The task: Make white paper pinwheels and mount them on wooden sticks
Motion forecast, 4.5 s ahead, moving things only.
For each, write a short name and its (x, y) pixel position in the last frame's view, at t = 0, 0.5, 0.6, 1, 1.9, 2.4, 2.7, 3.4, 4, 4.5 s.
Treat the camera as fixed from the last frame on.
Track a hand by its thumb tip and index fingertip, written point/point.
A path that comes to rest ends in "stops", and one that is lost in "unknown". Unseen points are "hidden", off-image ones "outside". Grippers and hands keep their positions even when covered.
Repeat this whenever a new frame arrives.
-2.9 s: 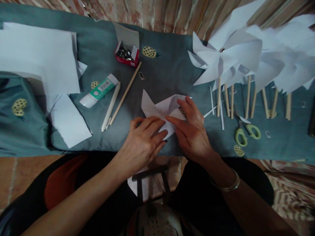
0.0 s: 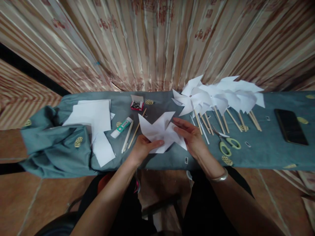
white paper pinwheel: (162, 133) (163, 134) (165, 135) (164, 136) (160, 134) (93, 116) (81, 118) (84, 120) (87, 120) (130, 123)
left hand: (165, 141)/(162, 135) (164, 137)/(162, 132) (165, 139)/(163, 134) (164, 140)/(162, 135) (159, 137)/(156, 135) (100, 120)/(88, 114) (87, 123)/(72, 116) (92, 123)/(81, 116) (95, 123)/(84, 117) (130, 126)/(124, 119)
right hand: (174, 128)/(174, 119) (167, 137)/(169, 122) (167, 137)/(169, 123) (166, 138)/(168, 125) (167, 135)/(167, 124) (153, 126)/(149, 127) (137, 105)/(137, 109) (135, 105)/(135, 105) (135, 103)/(135, 104) (175, 139)/(173, 141)

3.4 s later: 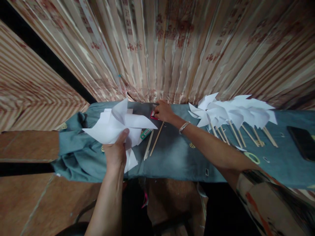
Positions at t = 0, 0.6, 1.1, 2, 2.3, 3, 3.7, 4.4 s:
white paper pinwheel: (123, 126) (125, 126) (158, 131) (177, 126) (177, 126) (178, 127) (180, 129) (195, 138)
left hand: (130, 129)/(120, 122) (132, 129)/(122, 123) (159, 133)/(152, 127) (179, 129)/(175, 128) (180, 129)/(174, 126) (179, 130)/(175, 128) (182, 132)/(177, 129) (196, 140)/(192, 136)
right hand: (156, 114)/(155, 114) (157, 112)/(156, 114) (196, 149)/(193, 151) (198, 147)/(196, 148) (195, 148)/(193, 146) (202, 143)/(200, 143) (204, 144)/(202, 146) (202, 145)/(201, 146)

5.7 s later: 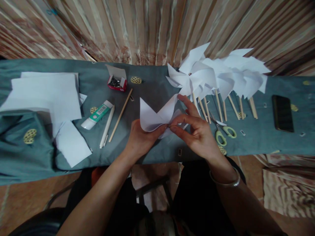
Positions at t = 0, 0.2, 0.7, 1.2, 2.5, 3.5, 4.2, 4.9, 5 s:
right hand: (172, 127)/(171, 129) (171, 128)/(170, 129) (171, 128)/(171, 129) (178, 124)/(173, 120) (169, 128)/(171, 126) (168, 126)/(170, 125) (169, 130)/(169, 125) (168, 133)/(166, 127) (168, 132)/(167, 128)

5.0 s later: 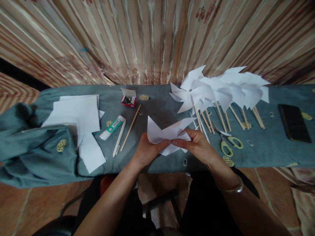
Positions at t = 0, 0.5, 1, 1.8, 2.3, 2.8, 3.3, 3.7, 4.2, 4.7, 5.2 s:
white paper pinwheel: (170, 137) (185, 138) (178, 155) (193, 156) (194, 155) (195, 152) (193, 151) (188, 132) (179, 130) (175, 131) (175, 131)
wooden stick: (130, 128) (133, 121) (151, 128) (176, 144) (178, 144) (182, 143) (186, 141) hidden hidden hidden (156, 168)
left hand: (171, 141)/(169, 136) (137, 125)/(137, 118) (154, 130)/(154, 125) (176, 150)/(176, 147) (176, 146)/(172, 149) (170, 147)/(173, 149) (176, 148)/(174, 149) (176, 151)/(173, 145) (169, 148)/(166, 143) (169, 150)/(164, 145) (166, 154)/(165, 166)
right hand: (173, 142)/(171, 138) (187, 143)/(187, 139) (182, 156)/(180, 155) (202, 155)/(197, 143) (201, 154)/(198, 143) (202, 151)/(199, 142) (199, 148)/(196, 143) (191, 134)/(191, 133) (181, 132)/(181, 128) (176, 132)/(178, 130) (177, 133)/(178, 128)

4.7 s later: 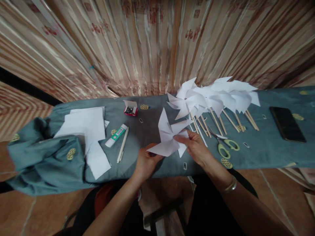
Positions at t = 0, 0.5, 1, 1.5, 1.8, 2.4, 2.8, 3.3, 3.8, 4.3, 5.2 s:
white paper pinwheel: (173, 136) (173, 136) (165, 141) (167, 142) (172, 147) (169, 150) (168, 151) (172, 150) (177, 152) stops
wooden stick: hidden (157, 171) (153, 179) (156, 179) (159, 184) (156, 189) (156, 191) (160, 188) (166, 190) (168, 191) (173, 190)
left hand: (168, 154)/(163, 149) (165, 158)/(165, 169) (160, 165)/(161, 175) (161, 168)/(161, 177) (166, 173)/(165, 181) (163, 178)/(164, 186) (162, 180)/(163, 188) (167, 178)/(168, 186) (173, 181)/(173, 187) (174, 184)/(175, 179) (181, 187)/(179, 182)
right hand: (173, 137)/(175, 135) (174, 137)/(175, 133) (167, 142)/(166, 137) (168, 144)/(168, 139) (173, 149)/(172, 144) (170, 152)/(170, 147) (169, 155)/(169, 148) (172, 154)/(173, 147) (177, 155)/(179, 150) stops

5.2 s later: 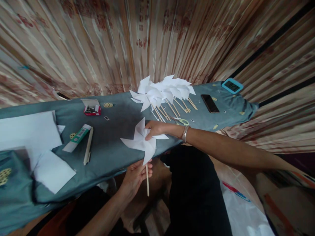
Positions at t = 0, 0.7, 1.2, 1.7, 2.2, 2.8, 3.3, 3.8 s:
white paper pinwheel: (145, 139) (144, 139) (138, 131) (138, 128) (142, 134) (140, 137) (139, 135) (136, 124)
wooden stick: (147, 168) (144, 170) hidden hidden hidden (138, 140) (128, 134) (119, 132)
left hand: (152, 162)/(151, 161) (147, 161)/(149, 164) (134, 156)/(137, 161) (128, 144)/(131, 149) (138, 142)/(138, 144) (135, 141)/(137, 140) (128, 132)/(131, 134) (118, 127)/(122, 126)
right hand: (147, 140)/(146, 138) (145, 141)/(149, 137) (139, 133)/(139, 127) (140, 129)/(141, 125) (146, 134)/(145, 131) (148, 134)/(138, 129) (146, 130)/(137, 126) (140, 124)/(140, 124)

